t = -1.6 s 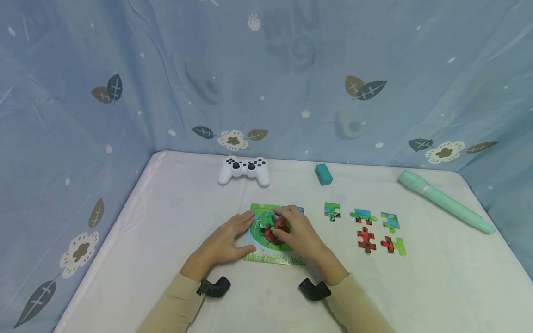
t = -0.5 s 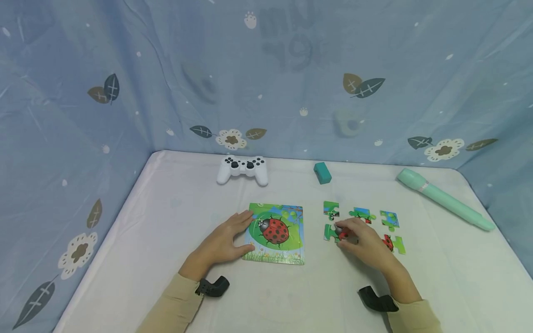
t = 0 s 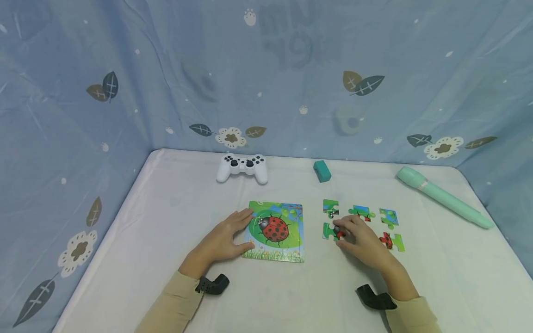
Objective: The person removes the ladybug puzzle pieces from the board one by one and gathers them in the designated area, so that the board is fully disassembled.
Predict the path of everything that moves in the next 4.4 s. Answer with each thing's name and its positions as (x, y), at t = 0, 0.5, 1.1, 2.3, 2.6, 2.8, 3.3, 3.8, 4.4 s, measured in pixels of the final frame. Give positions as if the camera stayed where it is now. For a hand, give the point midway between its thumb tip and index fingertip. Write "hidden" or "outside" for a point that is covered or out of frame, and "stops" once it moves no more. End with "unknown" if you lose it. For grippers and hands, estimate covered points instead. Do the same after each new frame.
light green corner puzzle piece: (291, 250) (291, 250) (291, 250) (292, 247) (293, 245) (294, 245) (316, 241) (385, 257) (401, 268)
right hand: (338, 234) (323, 237) (292, 246) (289, 248) (292, 247) (294, 246) (317, 242) (386, 257) (401, 267)

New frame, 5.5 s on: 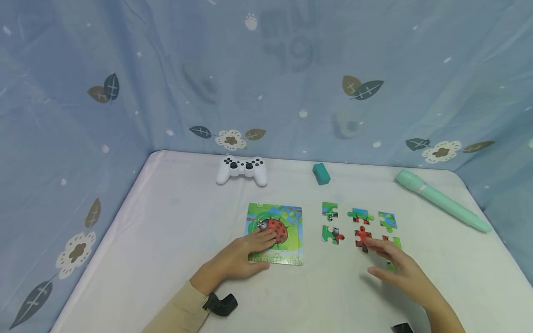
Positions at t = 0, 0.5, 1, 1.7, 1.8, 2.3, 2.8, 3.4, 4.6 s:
green edge puzzle piece with ladybug legs: (274, 253) (274, 253) (274, 253) (273, 248) (273, 248) (275, 246) (303, 238) (360, 255) (367, 266)
left hand: (274, 254) (262, 252) stops
right hand: (369, 256) (294, 250) (278, 252) (278, 250) (278, 250) (279, 249) (309, 239) (367, 257) (373, 269)

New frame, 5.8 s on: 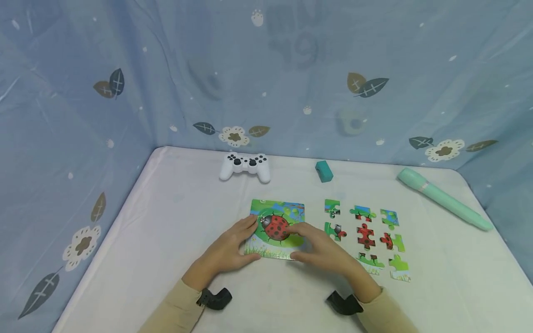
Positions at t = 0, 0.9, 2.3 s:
green and white corner puzzle piece: (258, 245) (259, 243) (291, 233)
right hand: (289, 244) (261, 242) (292, 232)

